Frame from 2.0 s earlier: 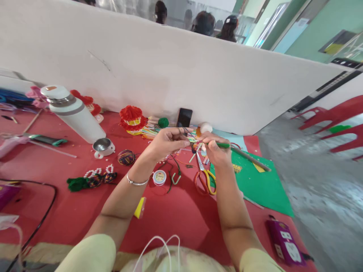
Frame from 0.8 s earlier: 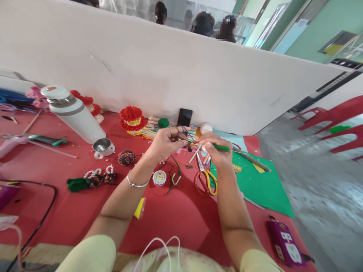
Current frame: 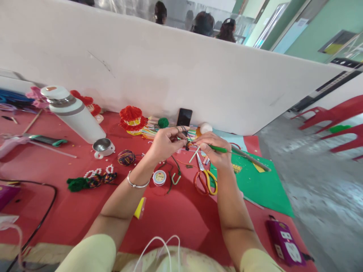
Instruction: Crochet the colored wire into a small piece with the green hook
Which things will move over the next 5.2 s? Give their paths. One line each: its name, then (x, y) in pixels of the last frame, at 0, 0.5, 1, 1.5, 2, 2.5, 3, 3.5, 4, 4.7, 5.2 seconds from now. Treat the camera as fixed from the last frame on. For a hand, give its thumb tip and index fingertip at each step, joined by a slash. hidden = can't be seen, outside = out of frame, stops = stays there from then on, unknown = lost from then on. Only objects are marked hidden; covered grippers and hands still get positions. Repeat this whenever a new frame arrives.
green crochet hook: (214, 147) (208, 149) (200, 155) (201, 155) (209, 153) (210, 148) (201, 156) (211, 150) (216, 150) (212, 150) (216, 152)
multicolored crochet piece with strand: (188, 144) (187, 141) (186, 141) (187, 141) (187, 143) (194, 149) (189, 140) (189, 142) (185, 145) (190, 144) (186, 144)
left hand: (187, 141)/(191, 133) (183, 139)/(188, 127) (186, 137)/(186, 123) (188, 137)/(186, 119) (188, 141)/(188, 126) (193, 148)/(196, 136) (195, 140)/(190, 124) (190, 140)/(190, 128) (187, 142)/(190, 133) (190, 141)/(192, 130) (187, 141)/(189, 131)
right hand: (198, 144)/(195, 146) (193, 145)/(190, 145) (186, 146)/(184, 142) (188, 147)/(186, 141) (190, 152)/(189, 144) (199, 147)/(193, 147) (190, 146)/(189, 140) (197, 149)/(194, 141) (202, 149)/(196, 148) (197, 149)/(195, 141) (199, 152)/(196, 146)

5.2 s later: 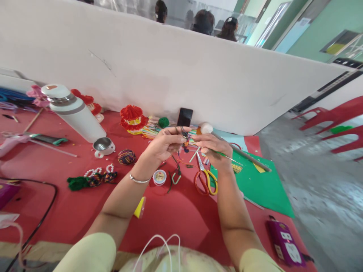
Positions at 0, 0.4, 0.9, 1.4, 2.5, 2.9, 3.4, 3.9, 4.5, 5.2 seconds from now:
green crochet hook: (216, 152) (213, 152) (212, 148) (211, 150) (215, 152) (208, 149) (209, 145) (184, 123) (168, 129) (175, 145)
multicolored crochet piece with strand: (187, 144) (189, 143) (190, 143) (190, 143) (185, 145) (190, 148) (191, 144) (164, 129) (148, 138) (155, 147)
left hand: (187, 141)/(190, 131) (189, 140)/(191, 130) (190, 138)/(190, 128) (190, 139)/(190, 129) (186, 141)/(188, 134) (191, 146)/(191, 138) (195, 136)/(191, 134) (168, 115)/(160, 122) (148, 121)/(141, 128) (158, 134)/(152, 135)
right hand: (199, 152)/(196, 145) (199, 150)/(196, 144) (204, 148)/(198, 143) (199, 152)/(195, 145) (201, 155)/(197, 148) (202, 151)/(194, 148) (197, 142)/(193, 139) (181, 138)/(181, 129) (181, 128)/(177, 124) (160, 149)/(159, 135)

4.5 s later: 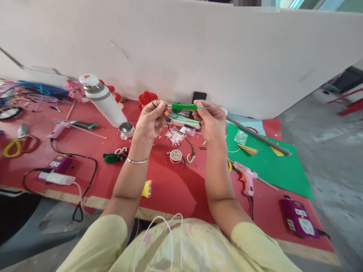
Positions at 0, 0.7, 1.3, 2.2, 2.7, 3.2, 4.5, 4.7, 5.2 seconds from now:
green crochet hook: (185, 107) (193, 117) (190, 110) (184, 99) (185, 98) (182, 101) (197, 115) (199, 116) (193, 118)
multicolored crochet piece with strand: (167, 115) (175, 121) (174, 116) (176, 108) (176, 107) (176, 109) (183, 114) (183, 115) (179, 110)
left hand: (167, 99)/(162, 106) (178, 108)/(172, 111) (174, 105)/(169, 108) (167, 100)/(162, 103) (167, 100)/(161, 103) (168, 100)/(164, 103) (180, 109)/(179, 101) (180, 113)/(179, 99) (175, 106)/(170, 91)
right hand: (198, 103)/(194, 101) (181, 121)/(179, 110) (176, 119)/(174, 118) (187, 112)/(189, 105) (188, 112)/(190, 105) (187, 112)/(190, 103) (190, 108)/(187, 118) (190, 108)/(186, 119) (186, 114)/(181, 109)

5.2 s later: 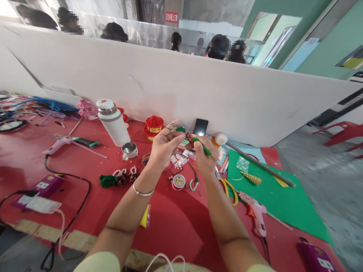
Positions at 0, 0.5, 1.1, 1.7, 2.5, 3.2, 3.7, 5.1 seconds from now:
green crochet hook: (201, 146) (201, 145) (201, 144) (197, 151) (212, 152) (205, 152) (212, 154) (211, 145)
multicolored crochet piece with strand: (189, 138) (188, 139) (189, 140) (187, 141) (183, 154) (183, 151) (181, 156) (185, 142)
left hand: (187, 135)/(181, 121) (188, 135)/(180, 121) (190, 137)/(179, 118) (188, 138)/(181, 119) (184, 149)/(189, 131) (182, 145)/(186, 129) (181, 152)/(188, 137) (183, 137)/(181, 133)
right hand: (195, 142)/(190, 137) (194, 141)/(192, 135) (200, 138)/(188, 138) (188, 148)/(187, 140) (201, 154)/(196, 147) (193, 153)/(191, 145) (203, 155)/(195, 151) (207, 138)/(199, 139)

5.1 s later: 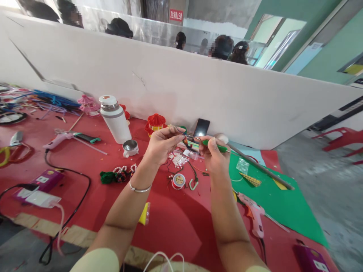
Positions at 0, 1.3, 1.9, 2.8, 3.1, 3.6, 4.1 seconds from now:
green crochet hook: (214, 145) (211, 144) (207, 146) (207, 144) (205, 145) (207, 147) (207, 148)
multicolored crochet piece with strand: (188, 141) (193, 142) (193, 140) (193, 144) (189, 147) stops
left hand: (187, 137)/(184, 132) (191, 139)/(190, 134) (188, 137)/(188, 140) (186, 144)/(178, 116) (183, 146)/(177, 115) (184, 144)/(178, 116) (183, 143)/(177, 115)
right hand: (210, 138)/(202, 139) (208, 137)/(199, 135) (203, 140)/(195, 134) (209, 138)/(193, 139) (209, 140)/(193, 143) (207, 139)/(194, 144) (201, 141)/(193, 145)

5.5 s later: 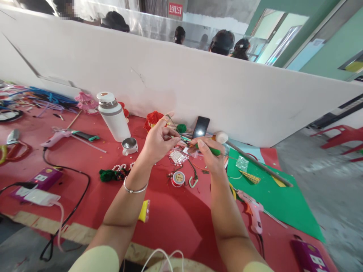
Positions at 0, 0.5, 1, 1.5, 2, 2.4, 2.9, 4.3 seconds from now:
green crochet hook: (208, 148) (198, 152) (202, 151) (195, 156) (206, 152) (209, 151) (204, 148) (210, 151)
multicolored crochet piece with strand: (189, 147) (185, 141) (188, 142) (186, 137) (185, 141) (188, 144) (187, 140) (184, 143)
left hand: (182, 139)/(176, 112) (184, 136)/(171, 108) (186, 138)/(181, 117) (186, 135)/(177, 114) (182, 138)/(174, 114) (181, 139)/(175, 115) (189, 138)/(176, 111) (183, 140)/(181, 115)
right hand: (198, 141)/(191, 144) (188, 145)/(183, 140) (190, 153)/(189, 141) (183, 151)/(186, 139) (192, 154)/(189, 142) (197, 152)/(191, 144) (196, 146)/(188, 139) (196, 151)/(192, 143)

